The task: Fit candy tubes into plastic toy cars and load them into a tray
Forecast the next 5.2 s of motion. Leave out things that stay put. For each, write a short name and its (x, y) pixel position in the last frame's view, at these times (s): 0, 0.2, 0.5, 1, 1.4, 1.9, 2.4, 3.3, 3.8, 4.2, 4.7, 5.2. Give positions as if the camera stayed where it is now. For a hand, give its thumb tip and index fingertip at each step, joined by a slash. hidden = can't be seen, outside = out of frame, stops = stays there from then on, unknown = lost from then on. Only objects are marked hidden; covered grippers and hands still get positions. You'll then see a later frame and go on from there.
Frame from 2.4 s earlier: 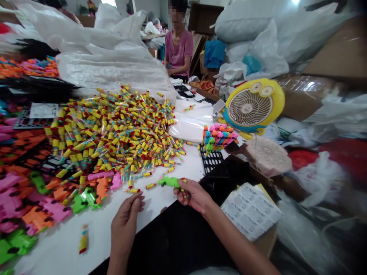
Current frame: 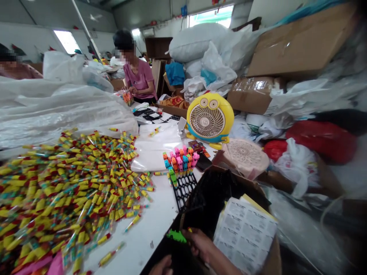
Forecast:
orange toy car: outside outside outside outside outside outside outside outside outside (155, 203) (160, 186) (160, 186)
yellow candy tube with red cap: hidden hidden hidden (146, 267) outside outside outside outside (139, 252) (163, 216) (160, 200) (160, 200)
yellow candy tube with red cap: hidden hidden hidden hidden hidden hidden hidden hidden hidden hidden (130, 233) (135, 239)

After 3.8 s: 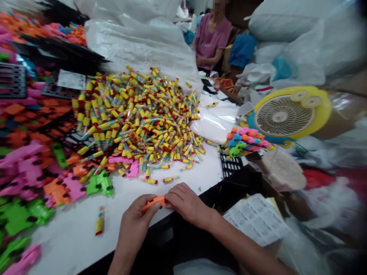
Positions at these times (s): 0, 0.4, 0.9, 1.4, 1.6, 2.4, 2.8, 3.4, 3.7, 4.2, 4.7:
orange toy car: (155, 202) (207, 159) (216, 148) stops
pink toy car: hidden hidden hidden hidden (1, 169) (142, 196) (150, 200) (153, 201) (155, 205) (193, 159) (195, 158)
yellow candy tube with red cap: (196, 184) (214, 171) (214, 159) (214, 159) (214, 159) (214, 159) (214, 159) (214, 159) (214, 159) hidden hidden
yellow candy tube with red cap: hidden hidden (192, 169) (190, 175) (191, 176) (159, 191) (166, 191) (163, 199) (183, 183) (208, 163) (210, 158)
left hand: (160, 201)/(158, 199) (170, 190)/(167, 181) (155, 187)/(155, 184) (66, 182)/(63, 176) (30, 173)/(13, 165) (146, 198)/(149, 192) (152, 202)/(154, 199) (154, 202)/(154, 200) (157, 202)/(156, 204) (96, 189)/(96, 184) (105, 190)/(98, 188)
right hand: (167, 206)/(166, 201) (210, 170)/(209, 168) (189, 170)/(188, 163) (185, 174)/(185, 169) (185, 177)/(187, 170) (152, 194)/(150, 188) (165, 197)/(156, 185) (165, 205)/(156, 196) (160, 212)/(166, 205) (199, 171)/(204, 161) (150, 187)/(150, 186)

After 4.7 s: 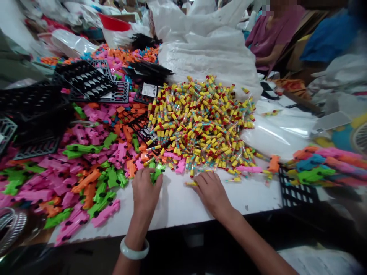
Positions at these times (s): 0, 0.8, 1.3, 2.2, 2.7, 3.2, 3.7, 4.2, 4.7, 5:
green toy car: (158, 172) (192, 188) (195, 190) (240, 167) (249, 155) stops
green toy car: (152, 168) (152, 168) (152, 168) (152, 168) (158, 172) (159, 175) (160, 178) (174, 175) (190, 189) (191, 190)
yellow candy tube with red cap: (192, 184) (205, 188) (204, 191) (254, 177) hidden hidden hidden hidden hidden hidden
yellow candy tube with red cap: (216, 184) (216, 184) (216, 184) (216, 184) (216, 184) (216, 184) (220, 189) (205, 184) (202, 186) (201, 191)
left hand: (161, 174)/(156, 171) (195, 192)/(194, 180) (193, 191)/(196, 187) (162, 170)/(157, 165) (161, 176)/(153, 170) unknown
right hand: (195, 184)/(194, 182) (204, 192)/(201, 183) (207, 195)/(199, 190) (242, 179)/(247, 172) (227, 180)/(228, 176) (254, 171)/(250, 168) (215, 190)/(216, 188) (205, 188)/(201, 181) (201, 190)/(194, 182) (202, 194)/(193, 187)

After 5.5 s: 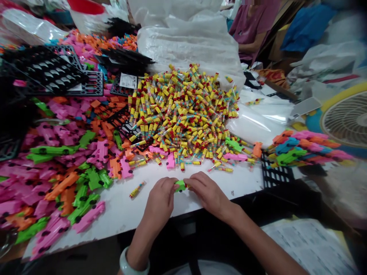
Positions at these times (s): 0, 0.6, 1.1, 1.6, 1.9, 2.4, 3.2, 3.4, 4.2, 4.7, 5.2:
green toy car: (181, 186) (213, 169) (241, 152) stops
pink toy car: (126, 167) (126, 167) (126, 172) (126, 176) (125, 178) (131, 181) (172, 188) (168, 180) (167, 186) (168, 187) (171, 189)
yellow candy tube with red cap: (189, 186) (227, 174) hidden hidden hidden hidden hidden hidden hidden hidden hidden
yellow candy tube with red cap: hidden hidden hidden (208, 173) (194, 173) (171, 174) (192, 183) (190, 180) (190, 190) (191, 190) (208, 178)
left hand: (176, 186)/(180, 185) (167, 181)/(168, 172) (135, 167)/(130, 160) (130, 186)/(129, 182) (125, 184)/(122, 181) (138, 179)/(134, 176) (174, 189)/(174, 180) (172, 184)/(171, 183) (172, 185)/(167, 183) (173, 186)/(168, 184) (175, 186)/(170, 186)
right hand: (190, 189)/(183, 184) (222, 178)/(222, 172) (215, 171)/(212, 166) (205, 175)/(202, 169) (138, 202)/(132, 196) (166, 175)/(166, 174) (179, 181)/(178, 180) (179, 181)/(179, 173) (182, 193)/(182, 188) (183, 190)/(184, 192) (183, 195)/(184, 191)

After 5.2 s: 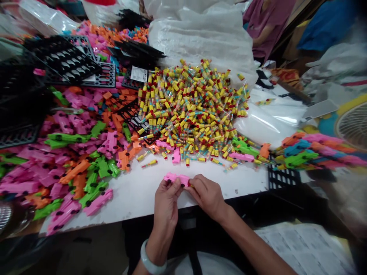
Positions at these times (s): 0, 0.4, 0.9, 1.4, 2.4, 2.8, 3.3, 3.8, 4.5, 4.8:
pink toy car: (177, 180) (214, 154) (243, 136) stops
orange toy car: (124, 160) (124, 160) (124, 160) (134, 165) (182, 179) (183, 182) (184, 185) (184, 188) (239, 144) (239, 144)
pink toy car: (98, 202) (98, 202) (98, 202) (98, 202) (98, 202) (98, 202) (98, 202) (98, 202) (134, 189) (161, 178)
yellow candy tube with red cap: (151, 163) (151, 163) (169, 172) (182, 176) (197, 179) (195, 180) (195, 187) (195, 192) hidden hidden
yellow candy tube with red cap: (213, 174) (226, 166) hidden hidden hidden hidden hidden hidden hidden hidden
yellow candy tube with red cap: hidden hidden hidden hidden hidden hidden hidden hidden (206, 160) (194, 175)
left hand: (182, 178)/(176, 178) (172, 173)/(167, 167) (157, 172)/(157, 169) (133, 169)/(132, 168) (176, 183)/(179, 179) (177, 183)/(180, 181) (176, 182)/(180, 183) (179, 183)/(182, 186) (137, 190)/(134, 186) (160, 181)/(161, 172)
right hand: (188, 188)/(189, 184) (220, 171)/(221, 164) (169, 173)/(169, 165) (177, 178)/(181, 167) (192, 185)/(190, 177) (192, 186)/(189, 179) (189, 192)/(191, 188) (190, 194)/(195, 193) (218, 168)/(210, 157) (192, 178)/(186, 171)

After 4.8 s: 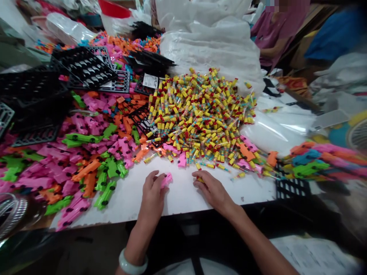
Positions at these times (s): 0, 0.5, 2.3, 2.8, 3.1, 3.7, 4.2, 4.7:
pink toy car: (166, 180) (179, 184) (183, 187) (202, 173) (213, 165) (237, 148) (230, 152) (230, 152)
pink toy car: (182, 160) (182, 160) (182, 160) (182, 160) (182, 160) (182, 160) (177, 173) (176, 174)
yellow candy tube with red cap: (200, 180) (190, 180) (192, 182) hidden hidden hidden hidden hidden
yellow candy tube with red cap: hidden hidden hidden hidden hidden (199, 164) (187, 173) (185, 178)
left hand: (166, 184)/(166, 175) (176, 186)/(180, 183) (185, 187)/(186, 187) unknown
right hand: (197, 182)/(192, 175) (189, 186)/(183, 177) (193, 183)/(188, 184) unknown

